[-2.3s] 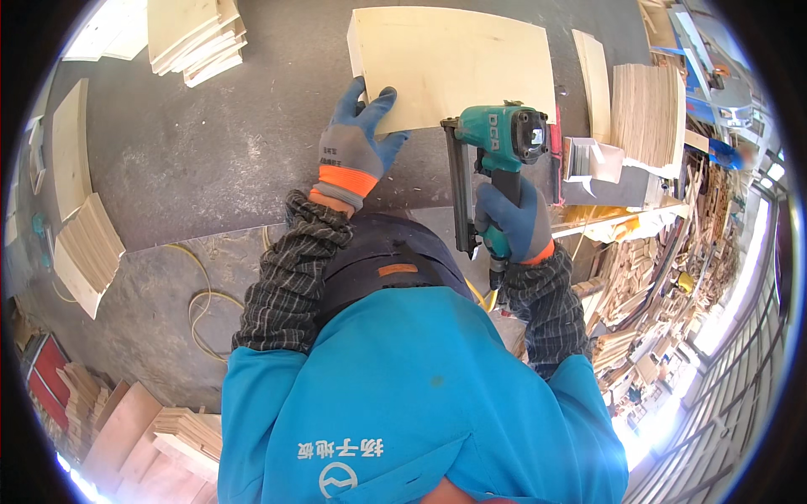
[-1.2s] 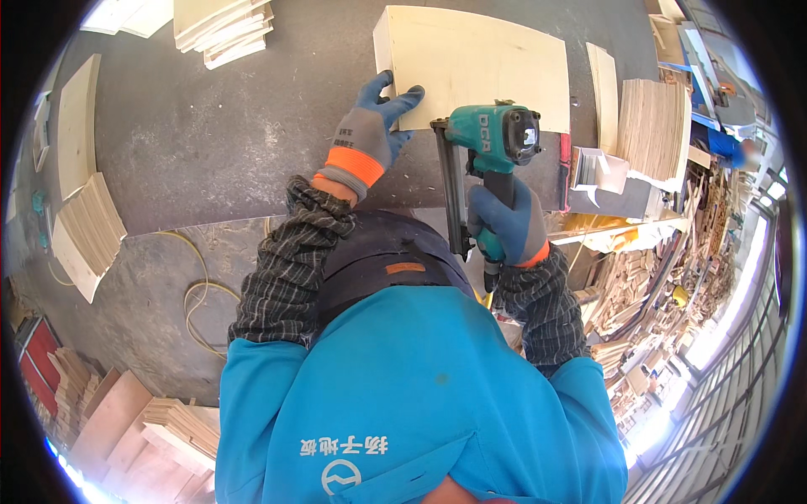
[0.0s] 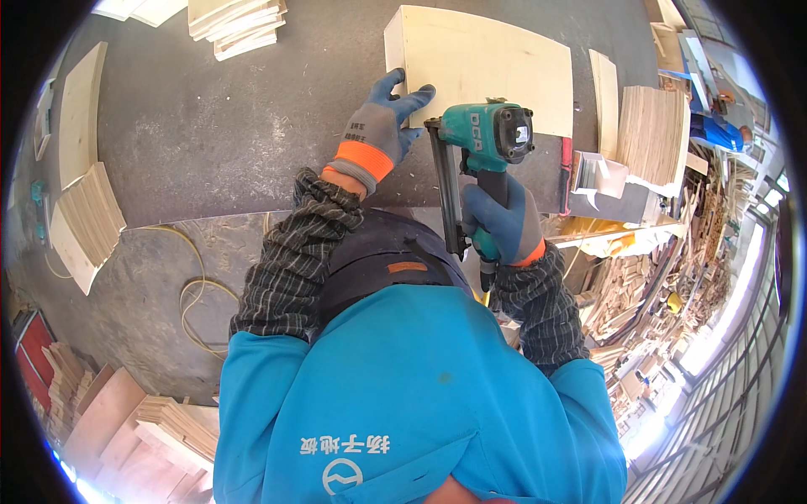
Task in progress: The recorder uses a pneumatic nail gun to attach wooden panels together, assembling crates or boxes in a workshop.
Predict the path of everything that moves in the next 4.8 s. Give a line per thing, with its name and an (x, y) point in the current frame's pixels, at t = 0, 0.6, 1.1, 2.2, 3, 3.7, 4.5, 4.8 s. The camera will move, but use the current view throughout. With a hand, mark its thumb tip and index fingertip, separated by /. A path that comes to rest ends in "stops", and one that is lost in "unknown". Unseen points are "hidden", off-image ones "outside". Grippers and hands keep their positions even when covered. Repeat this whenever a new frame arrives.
teal pneumatic nail gun: (484, 156) (546, 183) (561, 236) (556, 211) (564, 191) (559, 189) (572, 199) (552, 197)
light plywood box: (480, 68) (484, 68) (488, 52) (475, 67) (461, 75) (456, 83) stops
left hand: (424, 126)/(432, 91) (404, 117)/(426, 84) (504, 84)/(506, 42) (477, 163)/(495, 112) (475, 157)/(476, 117) (487, 155)/(479, 123) (491, 152)/(478, 120) (465, 153)/(483, 119)
right hand: (474, 190)/(472, 198) (529, 215)/(525, 212) (548, 250)/(543, 244) (550, 232)/(544, 221) (556, 217)/(546, 206) (552, 217)/(543, 205) (561, 226)/(553, 211) (544, 224)/(534, 211)

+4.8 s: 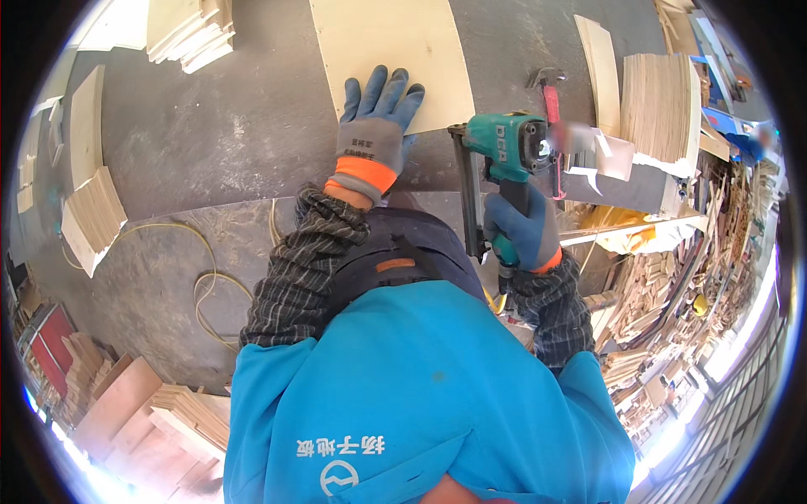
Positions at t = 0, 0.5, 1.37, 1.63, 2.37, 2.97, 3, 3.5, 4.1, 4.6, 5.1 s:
teal pneumatic nail gun: (506, 166) (502, 163) (466, 170) (472, 170) (435, 172) (436, 176) (432, 175) (419, 174) (519, 199) (525, 212) (545, 185)
light plywood box: (392, 57) (391, 56) (392, 63) (390, 64) (389, 64) (386, 63) (386, 63) (386, 61) (376, 53) (382, 39) (380, 37)
left hand: (412, 130)/(422, 90) (411, 131)/(420, 92) (367, 144)/(369, 100) (367, 143)/(369, 101) (369, 142)/(371, 101) (370, 142)/(372, 101) (370, 142)/(372, 101) (369, 146)/(373, 101) (258, 66)/(251, 28) (424, 88)/(430, 45) (408, 85)/(416, 48)
right hand: (493, 199)/(488, 186) (486, 197)/(485, 189) (450, 204)/(450, 192) (457, 206)/(457, 197) (419, 211)/(422, 198) (422, 214)/(425, 205) (419, 215)/(423, 205) (404, 214)/(410, 198) (497, 223)/(499, 206) (505, 234)/(503, 220) (528, 209)/(523, 196)

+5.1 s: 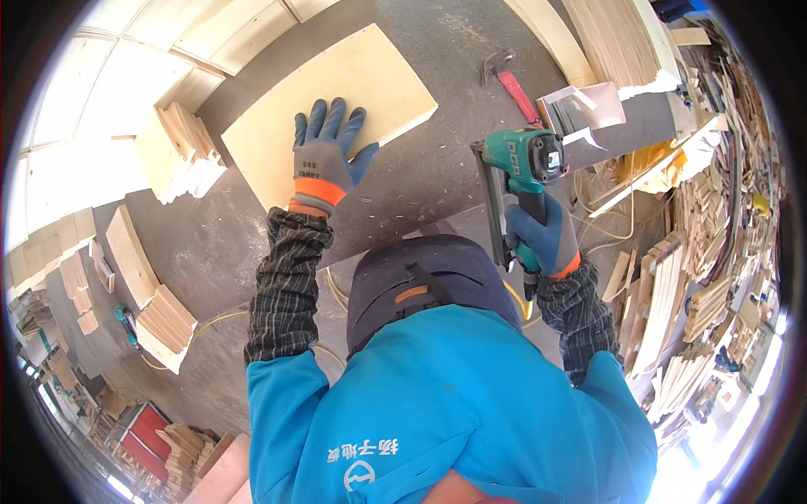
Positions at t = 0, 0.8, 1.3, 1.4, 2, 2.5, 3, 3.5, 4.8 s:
teal pneumatic nail gun: (523, 180) (483, 116) (483, 114) (490, 111) (457, 125) (452, 129) (427, 143) (432, 140) (395, 161)
left hand: (372, 144)/(362, 110) (372, 144)/(364, 112) (372, 143)/(363, 112) (373, 143)/(364, 112) (374, 141)/(365, 109) (374, 143)/(366, 109) (374, 145)/(368, 107) (378, 145)/(368, 105) (318, 186)/(296, 162)
right hand: (513, 211)/(509, 198) (478, 144)/(481, 148) (478, 144)/(482, 148) (484, 143)/(487, 148) (454, 160)/(458, 156) (448, 166)/(448, 158) (424, 180)/(429, 174) (427, 177)/(431, 170) (390, 196)/(397, 186)

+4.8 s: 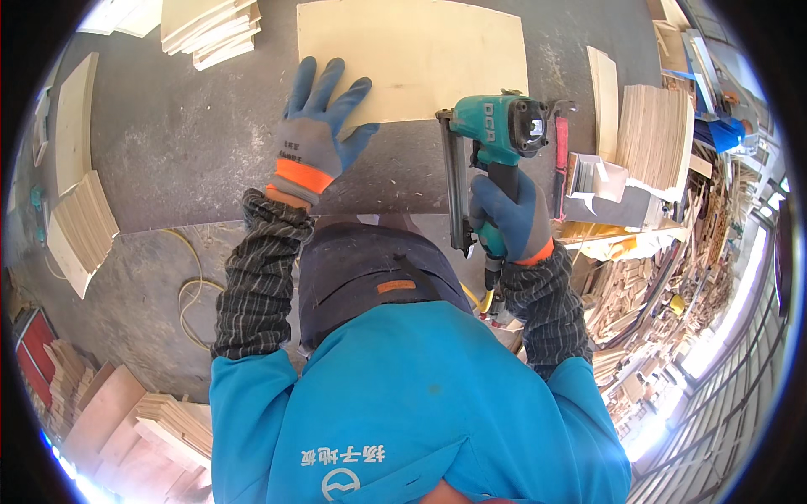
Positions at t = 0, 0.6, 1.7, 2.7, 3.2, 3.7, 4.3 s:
teal pneumatic nail gun: (497, 151) (525, 161) (511, 149) (480, 149) (477, 153) (493, 157) (454, 157)
light plywood box: (414, 60) (416, 60) (438, 58) (440, 58) (438, 58) stops
left hand: (368, 123)/(366, 85) (373, 122)/(369, 84) (408, 120)/(409, 88) (371, 136)/(379, 95) stops
right hand: (481, 182)/(475, 172) (506, 189)/(503, 194) (499, 175)/(497, 188) (465, 184)/(460, 176) (464, 188)/(458, 173) (477, 190)/(471, 180) (440, 196)/(437, 180)

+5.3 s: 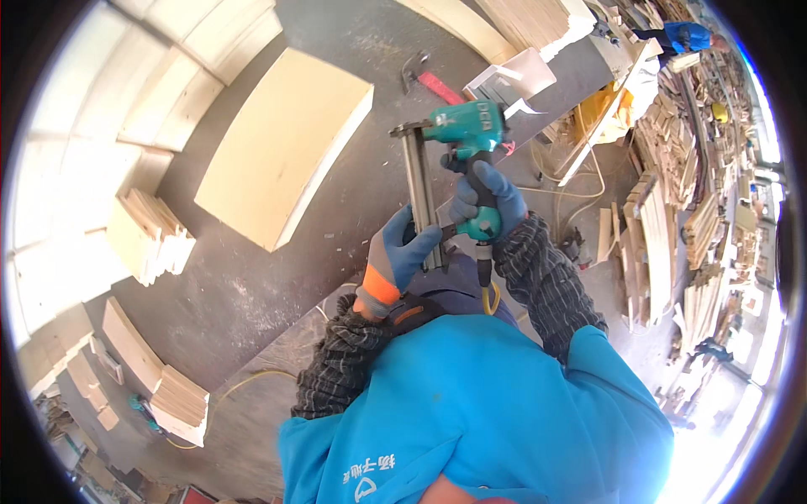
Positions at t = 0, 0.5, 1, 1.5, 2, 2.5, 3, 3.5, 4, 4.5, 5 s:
teal pneumatic nail gun: (462, 146) (439, 156) (438, 156) (432, 152) (437, 157) (439, 153) (426, 161) (429, 160) (426, 161) (438, 159) (436, 171)
gray strip of nails: hidden hidden hidden hidden (505, 96) (503, 94) (506, 94) (506, 95) (509, 89) (496, 115) (472, 162)
left hand: (435, 228)/(426, 204) (467, 217)/(439, 212) (462, 224)/(428, 227) (411, 180)/(423, 184) (425, 181)/(433, 178) (420, 162)/(443, 174) (423, 183)/(435, 178) (416, 172)/(436, 175) (415, 174)/(436, 177) (441, 174)/(444, 165) (457, 173)/(445, 161)
right hand: (487, 164)/(447, 162) (447, 162)/(441, 180) (450, 159)/(443, 175) (445, 151)/(434, 173) (519, 105)/(524, 97) (517, 110)/(520, 104) (520, 108)/(523, 102) (517, 108)/(520, 99) (519, 95)/(520, 91) (542, 82)/(540, 77) (508, 158)/(485, 149)

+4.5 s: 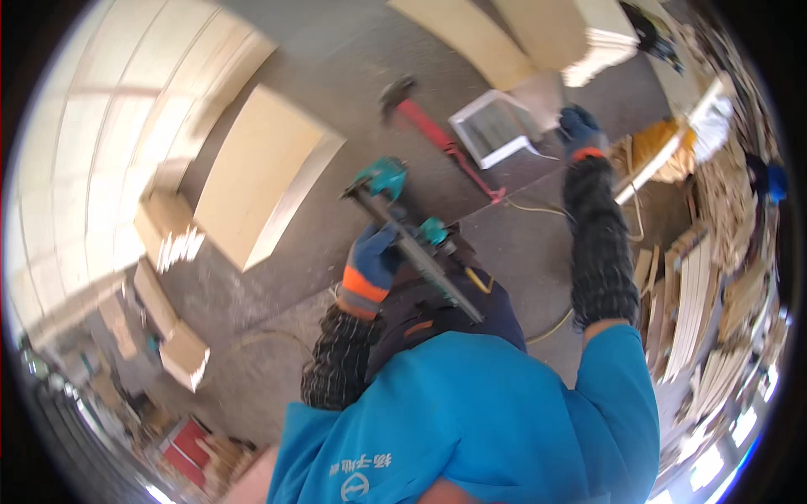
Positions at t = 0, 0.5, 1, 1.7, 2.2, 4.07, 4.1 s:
teal pneumatic nail gun: (392, 208) (386, 221) (378, 225) (366, 224) (364, 226) (370, 224) (370, 223)
gray strip of nails: (483, 153) (413, 223) (384, 240) hidden hidden hidden hidden
right hand: (566, 109)/(566, 101) (449, 228)/(434, 208) (405, 244)/(400, 227) (371, 241)/(383, 228) (367, 234)/(378, 207) (375, 262)/(381, 243) (372, 263)/(379, 245)

